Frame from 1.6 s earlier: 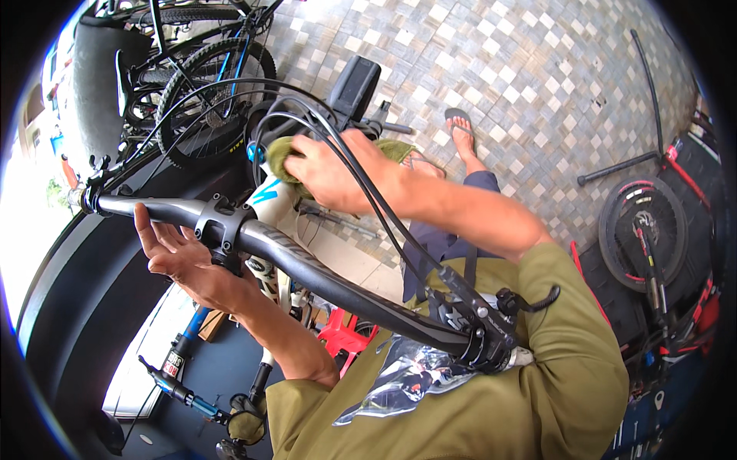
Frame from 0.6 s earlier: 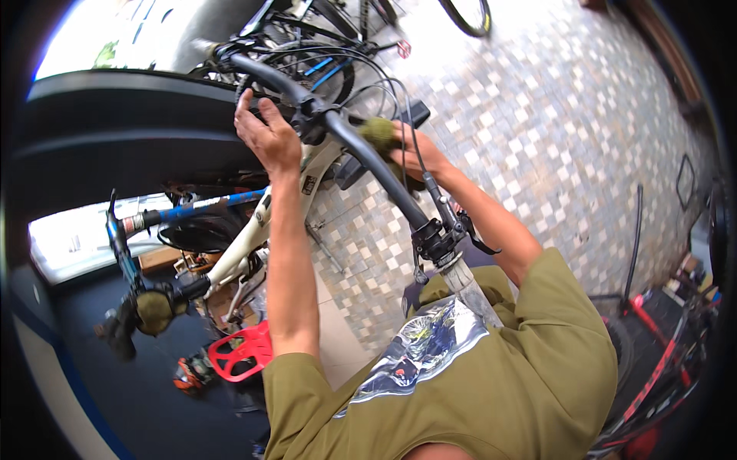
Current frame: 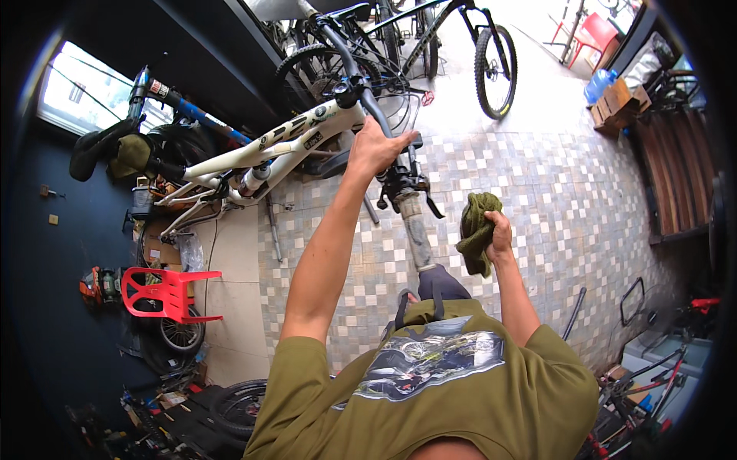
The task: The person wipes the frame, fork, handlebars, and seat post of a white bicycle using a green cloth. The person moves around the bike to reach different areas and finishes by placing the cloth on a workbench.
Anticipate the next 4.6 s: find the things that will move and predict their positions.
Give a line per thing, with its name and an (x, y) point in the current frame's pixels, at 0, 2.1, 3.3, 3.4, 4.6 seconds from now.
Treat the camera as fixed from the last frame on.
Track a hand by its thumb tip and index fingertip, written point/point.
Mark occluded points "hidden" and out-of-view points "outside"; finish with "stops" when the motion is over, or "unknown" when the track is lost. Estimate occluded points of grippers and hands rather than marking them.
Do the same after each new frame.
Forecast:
green cloth: (477, 230) (347, 98) (440, 88) (426, 96) (355, 70)
black handlebar and fork of the white bicycle: (359, 92) (360, 107) (352, 113) (351, 122) (360, 125)
left hand: (409, 134)/(374, 127) (402, 150)/(381, 140) (377, 110)/(354, 137) (376, 107)/(355, 134) (368, 109)/(366, 136)
right hand: (487, 212)/(481, 208) (334, 122)/(339, 118) (432, 73)/(425, 82) (417, 78)/(410, 87) (361, 48)/(354, 65)

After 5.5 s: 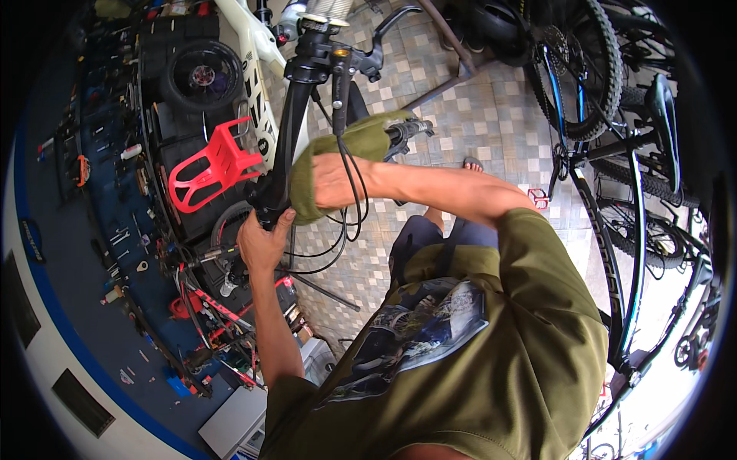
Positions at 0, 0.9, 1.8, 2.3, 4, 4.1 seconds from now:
green cloth: (340, 152) (332, 149) (343, 159) (360, 139) (342, 139) (344, 139)
black handlebar and fork of the white bicycle: (269, 198) (267, 196) (265, 196) (271, 196) (279, 186) (282, 186)
left hand: (293, 211)/(271, 208) (274, 208)/(264, 213) (278, 210)/(262, 205) (287, 207)/(270, 204) (299, 204)/(277, 198) (299, 204)/(276, 198)
right hand: (319, 206)/(321, 196) (295, 200)/(314, 178) (360, 163)/(344, 133) (343, 169)/(331, 147) (329, 153)/(323, 129) (329, 153)/(323, 129)

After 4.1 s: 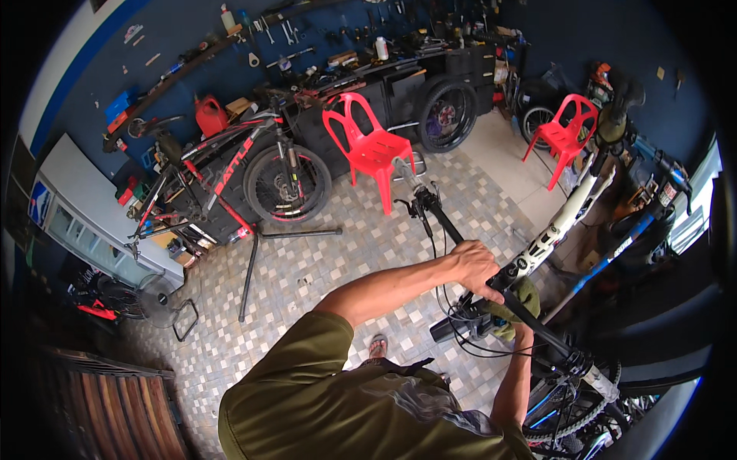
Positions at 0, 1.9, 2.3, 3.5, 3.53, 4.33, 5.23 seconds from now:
green cloth: (516, 307) (507, 305) (522, 373) (484, 310) (485, 312) (480, 309) (476, 318)
black handlebar and fork of the white bicycle: (501, 283) (486, 274) (464, 256) (453, 226) (456, 226) (446, 227) (434, 225)
left hand: (497, 302)/(474, 272) (485, 295)/(477, 268) (465, 275)/(451, 246) (458, 245)/(421, 242) (461, 244)/(423, 242) (470, 233)/(422, 229) (452, 229)/(415, 232)
right hand: (502, 299)/(515, 289) (493, 309)/(501, 297) (517, 368)/(521, 364) (470, 310)/(477, 300) (472, 309)/(478, 300) (472, 310)/(473, 304) (475, 313)/(472, 308)

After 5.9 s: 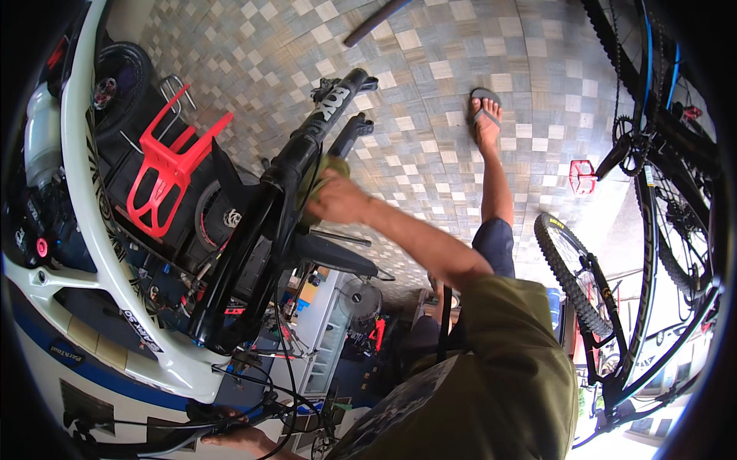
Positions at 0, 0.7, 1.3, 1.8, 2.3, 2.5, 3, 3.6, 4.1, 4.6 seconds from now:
green cloth: (322, 182) (347, 151) (344, 237) (330, 216) (362, 212) (368, 226) (337, 229) (327, 229) (363, 221) (301, 227)
black handlebar and fork of the white bicycle: (207, 420) (203, 403) (193, 366) (190, 358) (189, 367) (189, 371) (190, 375) (191, 380) (189, 379) (198, 380)
left hand: (197, 440)/(218, 410) (192, 419)/(212, 391) (193, 378)/(216, 366) (192, 375)/(192, 344) (196, 384)/(191, 350) (195, 389)/(191, 352) (194, 398)/(189, 353) (193, 404)/(200, 357) (195, 402)/(203, 358) (224, 401)/(202, 367)
right hand: (313, 205)/(318, 199) (352, 149)/(345, 161) (355, 261)/(356, 243) (325, 242)/(313, 219) (320, 220)/(336, 205) (350, 242)/(358, 229) (339, 246)/(341, 235) (319, 246)/(316, 241) (347, 241)/(342, 229) (241, 215)/(248, 213)

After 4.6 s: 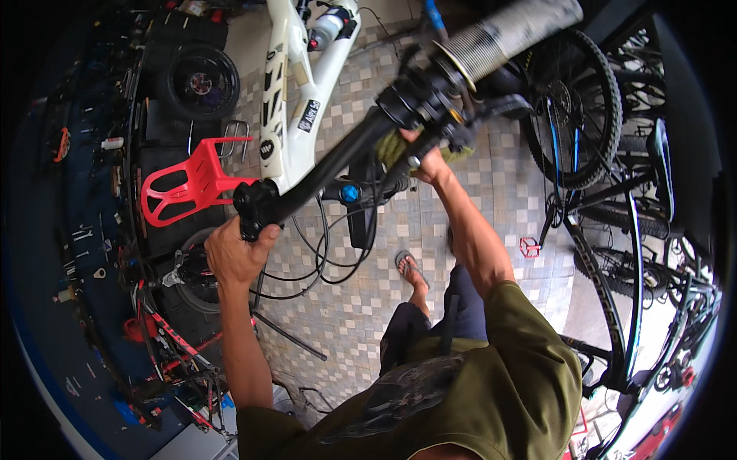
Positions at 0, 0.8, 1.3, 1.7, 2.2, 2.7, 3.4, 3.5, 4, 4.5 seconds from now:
green cloth: (412, 148) (390, 102) (365, 139) (362, 114) (373, 165) (393, 145) (381, 157) (379, 149) (359, 159) (446, 108)
black handlebar and fork of the white bicycle: (260, 207) (276, 236) (275, 242) (271, 245) (280, 241) (276, 235) (287, 246) (285, 247) (277, 245) (250, 251)
left hand: (283, 226)/(254, 220) (310, 257)/(264, 228) (308, 258)/(265, 235) (310, 260)/(262, 246) (311, 259)/(265, 233) (307, 251)/(264, 230) (320, 258)/(273, 241) (322, 259)/(272, 243) (312, 246)/(270, 249) (257, 258)/(242, 267)
right hand: (401, 127)/(387, 140) (366, 118)/(366, 117) (361, 165)/(343, 154) (361, 133)/(362, 113) (380, 175)/(404, 174) (410, 107)/(402, 120) (363, 159)/(364, 157) (366, 143)/(368, 143) (364, 162)/(354, 147) (459, 109)/(456, 107)

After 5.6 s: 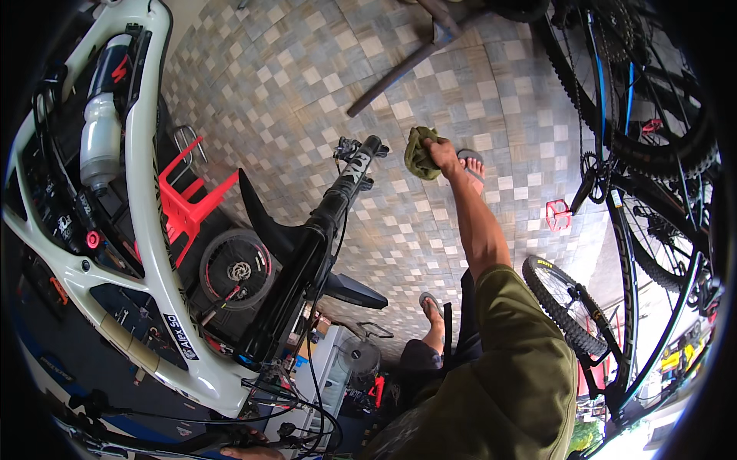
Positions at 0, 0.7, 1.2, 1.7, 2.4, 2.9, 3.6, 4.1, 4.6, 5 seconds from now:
green cloth: (420, 153) (375, 161) (409, 179) (358, 192) (367, 169) (361, 174) (386, 196) (359, 167) (352, 179) (344, 199)
black handlebar and fork of the white bicycle: (225, 437) (240, 452) (227, 438) (221, 436) (226, 445) (215, 423) (218, 423) stops
left hand: (244, 449)/(231, 441) (226, 450)/(231, 428) (228, 444)/(236, 437) (211, 455)/(209, 422) (209, 454)/(229, 437) (203, 440)/(223, 424) (201, 437)/(230, 427) (204, 445)/(228, 429) stops
right hand: (414, 145)/(413, 147) (373, 149)/(369, 151) (415, 165)/(415, 169) (344, 183)/(344, 175) (363, 182)/(374, 173) (347, 194)/(352, 182) (380, 190)/(383, 195) (347, 178)/(355, 175) (347, 204)/(349, 198) (338, 211)/(337, 206)

